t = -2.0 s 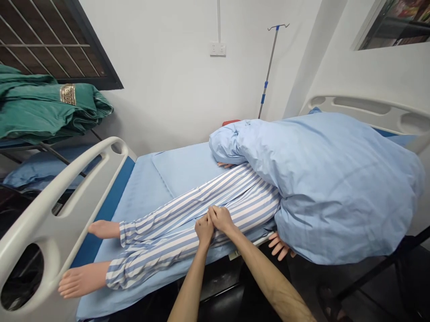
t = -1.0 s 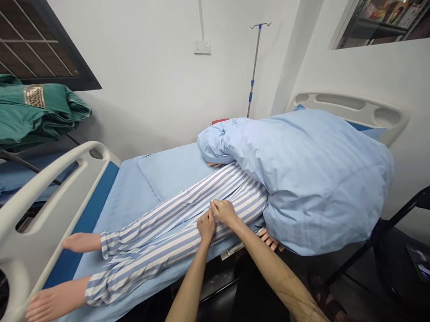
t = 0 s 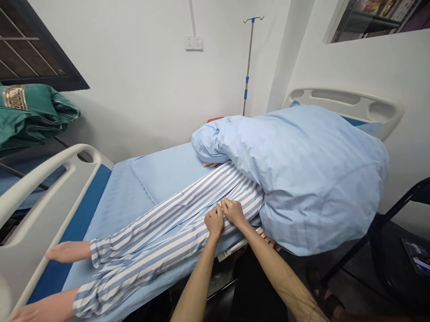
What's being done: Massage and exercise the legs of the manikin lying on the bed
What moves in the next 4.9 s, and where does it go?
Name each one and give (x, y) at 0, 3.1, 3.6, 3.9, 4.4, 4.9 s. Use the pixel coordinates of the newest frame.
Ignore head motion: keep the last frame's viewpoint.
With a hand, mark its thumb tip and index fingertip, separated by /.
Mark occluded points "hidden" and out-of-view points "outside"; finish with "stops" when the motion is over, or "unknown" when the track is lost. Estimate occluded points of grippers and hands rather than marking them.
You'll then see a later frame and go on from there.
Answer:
right hand: (222, 200)/(224, 208) (115, 264)/(120, 274) (122, 255)/(127, 263) (133, 251)/(138, 258) (140, 238)/(143, 251) (150, 241)/(152, 252)

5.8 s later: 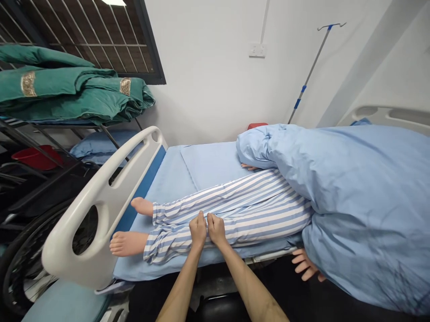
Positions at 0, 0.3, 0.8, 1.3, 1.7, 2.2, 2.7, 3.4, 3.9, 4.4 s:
left hand: (200, 211)/(203, 226) (208, 213)/(211, 224) (211, 209)/(213, 223) (223, 211)/(225, 224) (227, 205)/(228, 219) (235, 207)/(234, 220) (243, 202)/(243, 214) (252, 203)/(252, 216) (263, 204)/(264, 216) (271, 198)/(272, 211)
right hand: (209, 214)/(207, 225) (213, 210)/(210, 221) (223, 211)/(222, 222) (226, 208)/(225, 217) (235, 207)/(234, 217) (244, 202)/(244, 213) (251, 206)/(249, 216) (263, 202)/(262, 213) (271, 198)/(270, 209) (277, 201)/(274, 210)

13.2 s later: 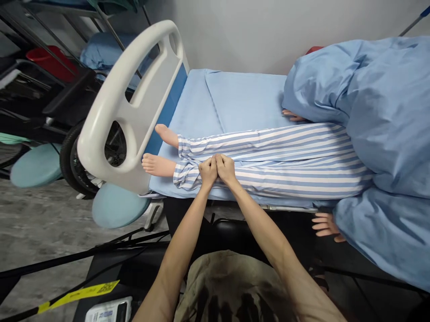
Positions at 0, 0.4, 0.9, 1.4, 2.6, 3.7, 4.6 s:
left hand: (214, 156)/(212, 169) (218, 156)/(213, 168) (235, 157)/(234, 170) (238, 154)/(238, 169) (279, 157)/(276, 170) (305, 164)/(298, 177) (328, 165)/(323, 178)
right hand: (217, 152)/(220, 165) (237, 156)/(239, 168) (244, 153)/(245, 166) (258, 158)/(256, 170) (295, 155)/(289, 168) (332, 157)/(327, 171) (362, 154)/(354, 168)

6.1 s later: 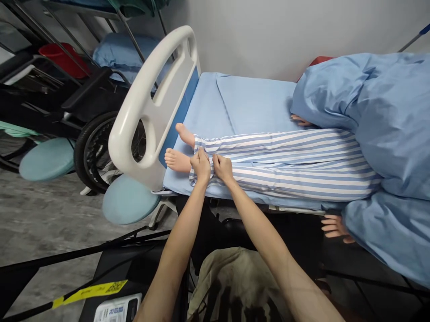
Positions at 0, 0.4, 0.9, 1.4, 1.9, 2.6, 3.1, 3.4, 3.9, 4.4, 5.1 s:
left hand: (200, 147)/(206, 159) (216, 153)/(217, 164) (225, 149)/(225, 162) (234, 155)/(232, 166) (269, 155)/(268, 167) (286, 152)/(286, 167) (294, 162)/(292, 174) (306, 158)/(303, 173) (327, 166)/(324, 178) (361, 163)/(356, 176) (283, 141)/(284, 147)
right hand: (214, 154)/(216, 164) (221, 149)/(222, 161) (240, 153)/(241, 164) (256, 153)/(257, 165) (277, 154)/(272, 165) (299, 160)/(294, 172) (335, 158)/(330, 171) (332, 164)/(326, 176) (374, 161)/(361, 174) (373, 166)/(360, 175) (357, 167)/(351, 176)

